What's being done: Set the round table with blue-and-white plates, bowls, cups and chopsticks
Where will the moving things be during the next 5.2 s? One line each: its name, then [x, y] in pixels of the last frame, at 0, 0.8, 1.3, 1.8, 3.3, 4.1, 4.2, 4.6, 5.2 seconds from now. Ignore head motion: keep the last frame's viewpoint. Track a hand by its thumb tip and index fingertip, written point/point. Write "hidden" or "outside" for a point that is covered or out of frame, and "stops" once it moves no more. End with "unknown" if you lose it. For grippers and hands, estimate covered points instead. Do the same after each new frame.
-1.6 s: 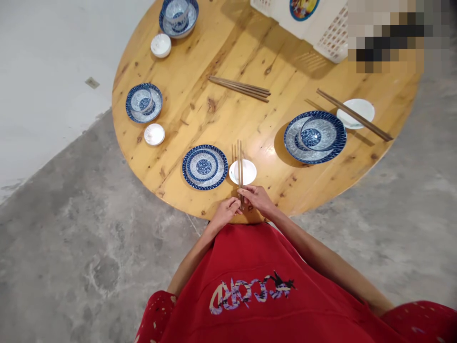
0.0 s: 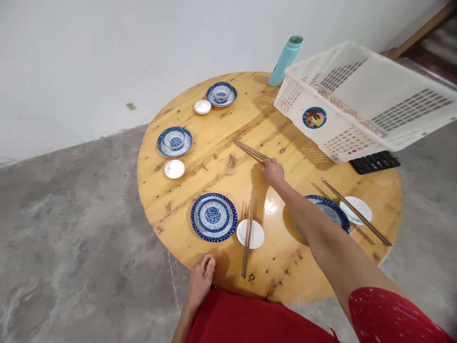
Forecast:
pair of wooden chopsticks: [254, 155] [252, 165] [253, 174] [271, 148] [221, 241] [199, 264] [185, 262] [138, 247] [157, 191]
left hand: [213, 259]/[216, 264] [212, 259]/[216, 265] [213, 263]/[216, 268] [208, 264]/[212, 266] [204, 275]/[203, 286] [173, 301]/[176, 306] [159, 292]/[162, 299] [112, 264]/[120, 268] [136, 204]/[137, 211]
right hand: [265, 168]/[264, 164] [261, 170]/[262, 166] [260, 183]/[261, 178] [252, 167]/[251, 166] [202, 265]/[208, 257] [191, 272]/[197, 266] [177, 267]/[186, 261] [132, 246]/[147, 246] [159, 187]/[170, 194]

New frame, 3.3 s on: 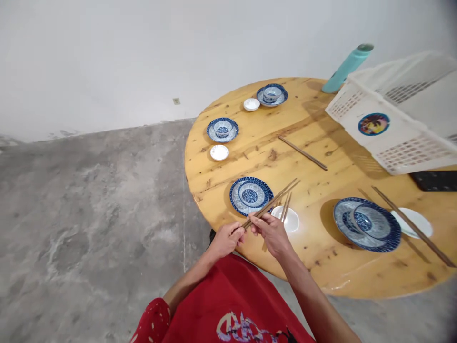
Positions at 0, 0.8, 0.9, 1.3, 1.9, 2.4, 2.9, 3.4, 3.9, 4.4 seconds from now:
pair of wooden chopsticks: [270, 204] [247, 222] [233, 217] [188, 198] [206, 158] [220, 145] [220, 143] [221, 141] [221, 142] [225, 139]
left hand: [247, 231]/[244, 241] [218, 244]/[217, 251] [206, 236]/[205, 243] [168, 208]/[171, 215] [188, 171]/[187, 177] [204, 154]/[202, 159] [202, 154]/[200, 158] [202, 153]/[200, 158] [200, 147]/[198, 152] [214, 146]/[213, 150]
right hand: [252, 217]/[252, 218] [243, 219]/[242, 221] [230, 213]/[232, 217] [191, 194]/[197, 201] [212, 158]/[218, 168] [232, 147]/[233, 151] [229, 146]/[230, 153] [229, 145]/[229, 152] [233, 147]/[230, 153] [227, 153]/[225, 158]

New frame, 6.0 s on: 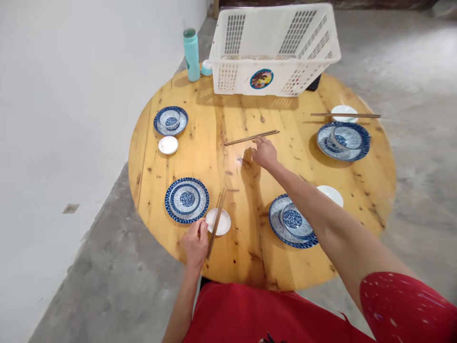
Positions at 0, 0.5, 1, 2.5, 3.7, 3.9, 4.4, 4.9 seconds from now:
pair of wooden chopsticks: [251, 138] [253, 146] [254, 165] [161, 151] [161, 157] [162, 153] [161, 144] [162, 148]
left hand: [203, 224]/[207, 222] [218, 219]/[224, 217] [224, 221]/[230, 219] [104, 232]/[115, 228] [139, 165]/[143, 172] [138, 160]/[142, 168] [138, 150]/[141, 158] [140, 153]/[142, 161]
right hand: [253, 150]/[251, 142] [249, 151]/[246, 148] [246, 165]/[244, 164] [153, 162]/[157, 159] [148, 154]/[154, 161] [153, 150]/[158, 157] [173, 151]/[170, 155] [168, 158]/[166, 159]

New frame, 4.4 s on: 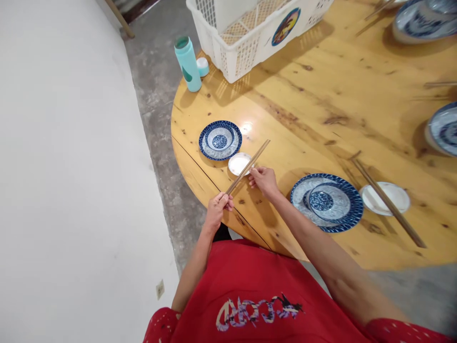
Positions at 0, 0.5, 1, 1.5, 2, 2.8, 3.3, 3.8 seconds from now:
left hand: [230, 193]/[232, 199] [229, 195]/[232, 202] [226, 191]/[228, 197] [223, 188]/[225, 195] [223, 185]/[224, 192] stops
right hand: [248, 168]/[251, 174] [247, 178]/[249, 181] [248, 175]/[250, 181] [245, 178]/[245, 182] [245, 176]/[246, 181] [252, 153]/[252, 159] stops

